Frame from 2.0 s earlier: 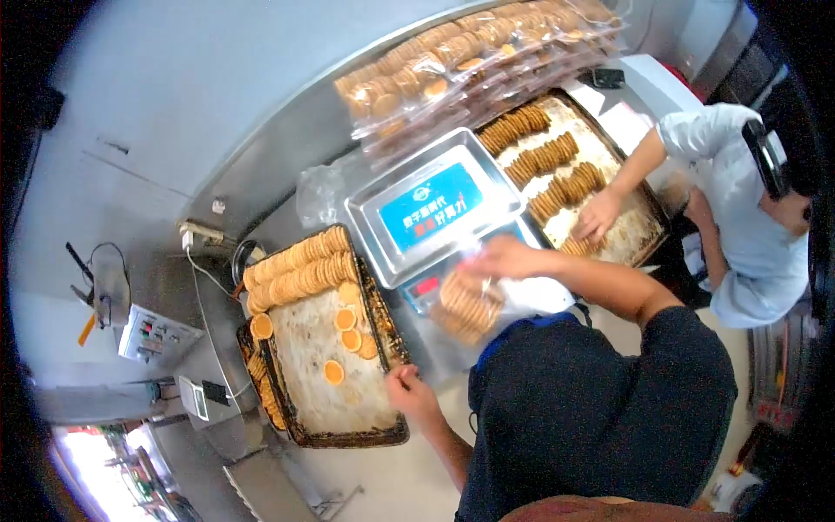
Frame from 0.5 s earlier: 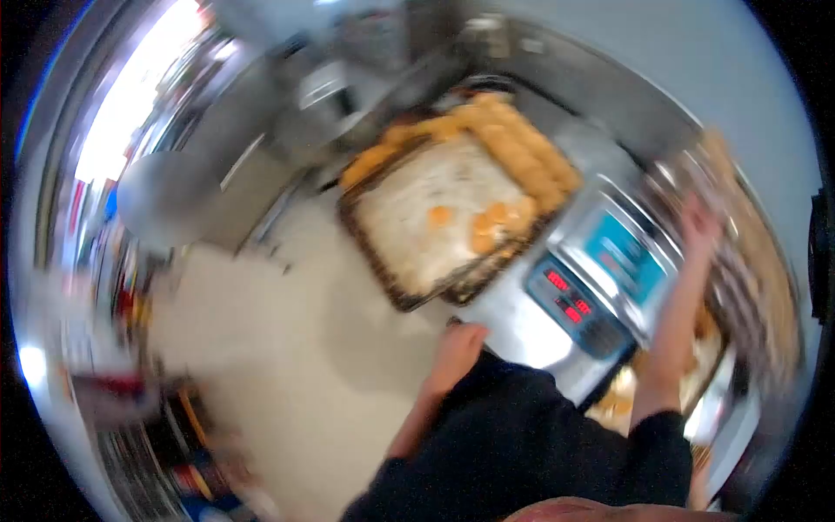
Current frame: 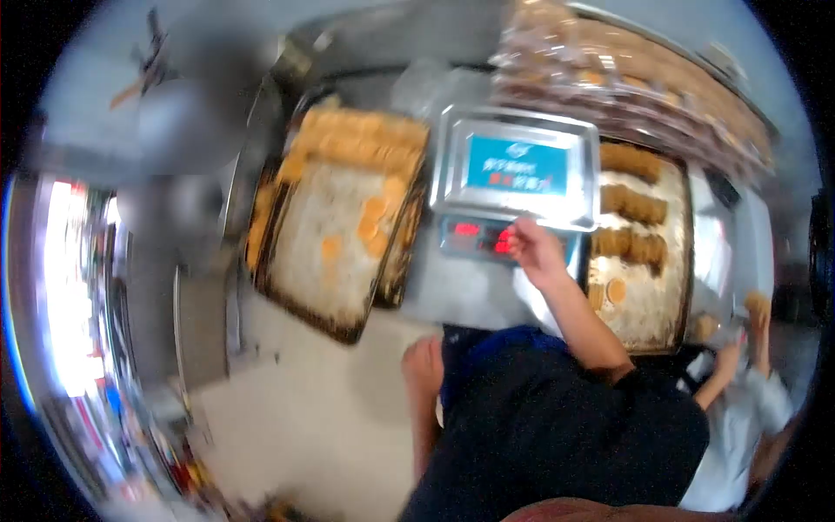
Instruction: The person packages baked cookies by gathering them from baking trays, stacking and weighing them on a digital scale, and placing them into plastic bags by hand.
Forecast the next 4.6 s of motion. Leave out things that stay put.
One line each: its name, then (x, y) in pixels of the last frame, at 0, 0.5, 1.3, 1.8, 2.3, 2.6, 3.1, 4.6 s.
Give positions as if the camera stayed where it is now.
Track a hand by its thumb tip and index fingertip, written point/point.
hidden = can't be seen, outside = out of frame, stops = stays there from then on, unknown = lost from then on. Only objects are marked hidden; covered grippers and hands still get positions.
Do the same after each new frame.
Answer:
long row of round cookies: (365, 151) (365, 151) (361, 159) (361, 160) (352, 184) (353, 185) (432, 180) (520, 274)
left hand: (435, 341)/(434, 344) (398, 291)/(393, 285) (341, 181)/(330, 152) (338, 173)/(328, 154) (337, 207)/(322, 187) (332, 208)/(329, 182) (404, 211)/(402, 166) (496, 283)/(511, 251)
right hand: (522, 223)/(516, 223) (466, 230)/(467, 226) (381, 175)/(384, 141) (381, 172)/(373, 141) (366, 191)/(348, 161) (372, 186)/(348, 164) (465, 188)/(439, 158) (537, 298)/(539, 262)

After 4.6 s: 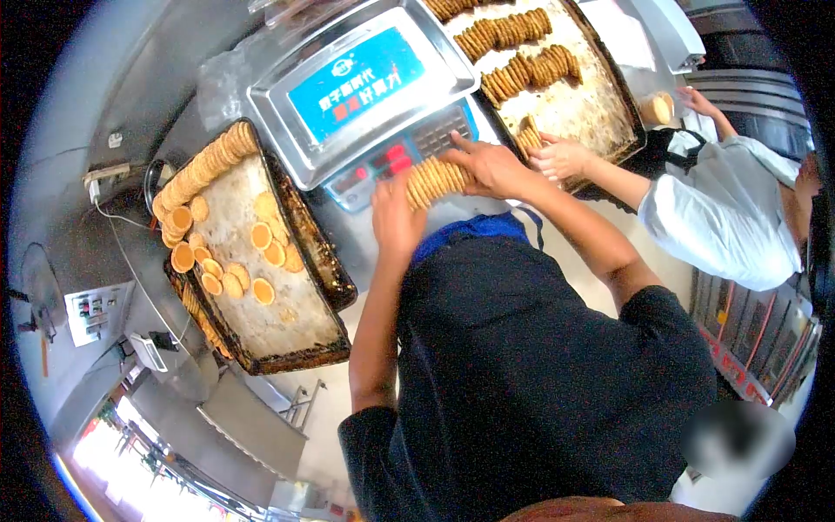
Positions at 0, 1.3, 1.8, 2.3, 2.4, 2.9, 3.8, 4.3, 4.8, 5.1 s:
long row of round cookies: (436, 179) (349, 122) stops
small stack of round cookies: (236, 279) (236, 279) (236, 279) (235, 279) (236, 274) (218, 283) (325, 241) (456, 72) (419, 62) (419, 57)
left hand: (418, 208)/(408, 168) (300, 225)/(294, 203) (347, 245)/(347, 229) (244, 272)/(229, 281) (239, 269)/(220, 282) (218, 286)/(211, 291) (299, 246)/(291, 223) (333, 223)/(368, 205) (362, 226)/(376, 214) (363, 225)/(377, 214)
right hand: (469, 190)/(444, 156) (453, 94)/(457, 68) (421, 166)/(416, 159) (385, 192)/(380, 185) (378, 196)/(372, 190) (373, 188)/(369, 182) (326, 253)/(289, 239) (446, 90)/(457, 66) (416, 91)/(422, 52) (436, 58)/(444, 36)

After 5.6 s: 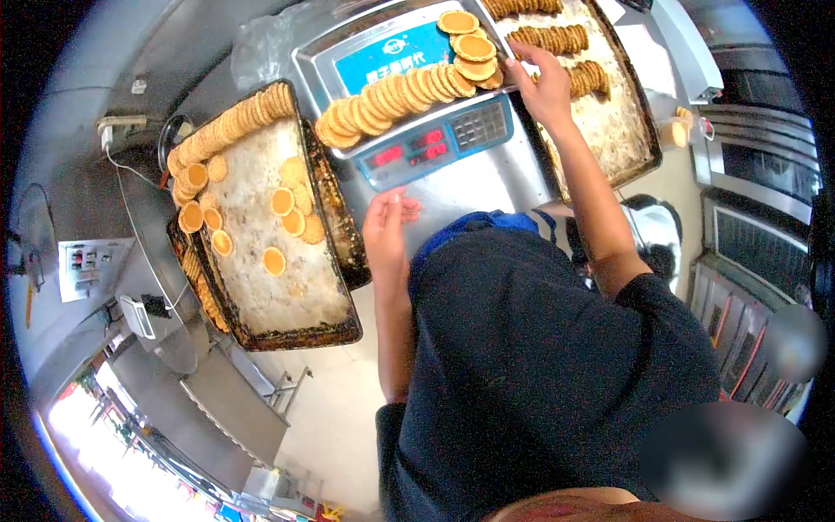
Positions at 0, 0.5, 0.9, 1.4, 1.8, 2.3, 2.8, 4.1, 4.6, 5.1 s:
small stack of round cookies: (474, 54) (471, 48) (469, 48) (394, 158) (327, 237) (276, 277) stops
small stack of round cookies: (287, 211) (287, 211) (287, 211) (287, 211) (287, 211) (287, 211) (287, 207) (272, 214) (271, 221) (290, 231)
left hand: (394, 196)/(403, 189) (396, 195)/(405, 189) (384, 200)/(394, 194) (394, 194)/(398, 175) (331, 246)/(325, 239) (285, 281)/(268, 275) (303, 221)/(272, 201) (276, 222)/(262, 216) (276, 225)/(262, 224) (301, 228)/(287, 225)
right hand: (509, 61)/(513, 44) (477, 86)/(475, 29) (476, 68)/(466, 38) (409, 155)/(400, 127) (432, 176)/(425, 169) (409, 182)/(404, 180) (434, 186)/(428, 181) (432, 178)/(426, 175) (433, 176)/(428, 172) (422, 194)/(413, 181)

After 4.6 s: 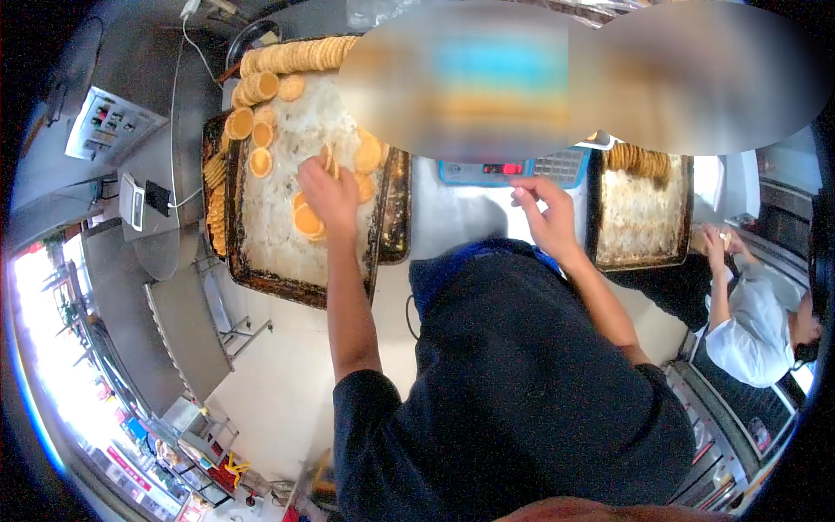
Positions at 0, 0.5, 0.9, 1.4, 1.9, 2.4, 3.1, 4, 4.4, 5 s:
small stack of round cookies: (329, 163) (353, 181) (496, 204) (585, 114) stops
single round cookie: (361, 188) (361, 188) (361, 188) (361, 188) (361, 188) (361, 188) (357, 188) (530, 185) (588, 107) (588, 104)
left hand: (336, 168)/(323, 161) (369, 182)/(354, 173) (506, 222)/(484, 183) (498, 223)/(492, 201) (494, 226)/(488, 205) (433, 196)/(427, 189) (366, 198)/(340, 181) (491, 227)/(469, 229) stops
right hand: (519, 191)/(515, 186) (505, 203)/(501, 188) (505, 209)/(505, 194) (588, 135)/(599, 122) (523, 223)/(519, 213) (511, 215)/(508, 208) (516, 211)/(514, 203) (539, 180)/(535, 177) (590, 122)/(599, 110) (612, 146)/(618, 137)

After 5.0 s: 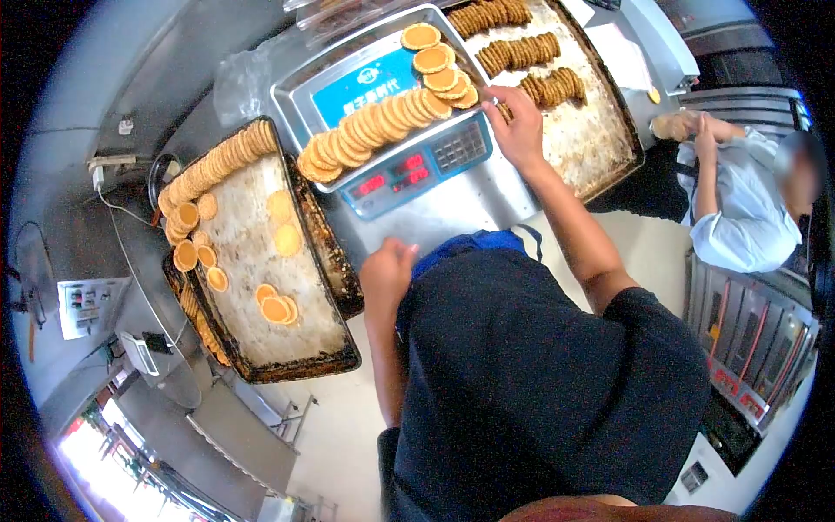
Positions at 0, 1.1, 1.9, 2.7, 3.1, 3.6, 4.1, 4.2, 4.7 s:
left hand: (415, 246)/(400, 251) (415, 254)/(399, 245) (416, 256)/(398, 245) (405, 255)/(387, 247) (407, 255)/(390, 245) (410, 256)/(394, 244) (415, 256)/(397, 245) (417, 255)/(401, 244) (445, 217)/(437, 209)
right hand: (487, 103)/(489, 90) (459, 102)/(440, 61) (444, 83)/(426, 59) (406, 50)/(414, 23) (440, 60)/(420, 41) (469, 111)/(426, 62) (443, 87)/(438, 56) (438, 86)/(442, 60) (434, 90)/(443, 77)

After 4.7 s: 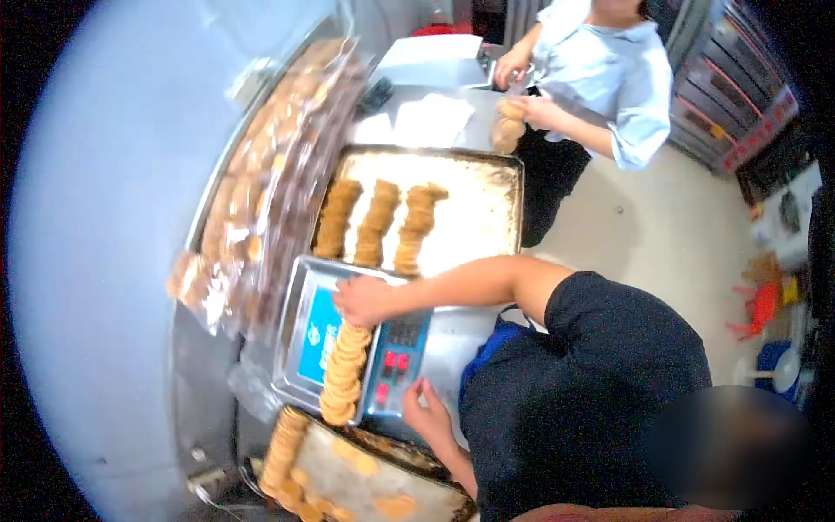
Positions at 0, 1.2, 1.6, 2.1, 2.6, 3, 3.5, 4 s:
long row of round cookies: (346, 369) (346, 369) (346, 369) (346, 369) (348, 353) (351, 349) (355, 342) (344, 349)
left hand: (423, 381)/(417, 379) (379, 303)/(347, 299) (381, 300)/(346, 294) (376, 291)/(355, 288) (359, 392)/(333, 403) (359, 383)/(312, 398) (361, 376)/(314, 365) (351, 374)/(313, 358)
right hand: (347, 314)/(345, 300) (374, 300)/(353, 286) (364, 299)/(351, 280) (367, 294)/(356, 277) (369, 307)/(345, 280) (372, 315)/(331, 287) (375, 319)/(334, 306) (356, 310)/(333, 306)

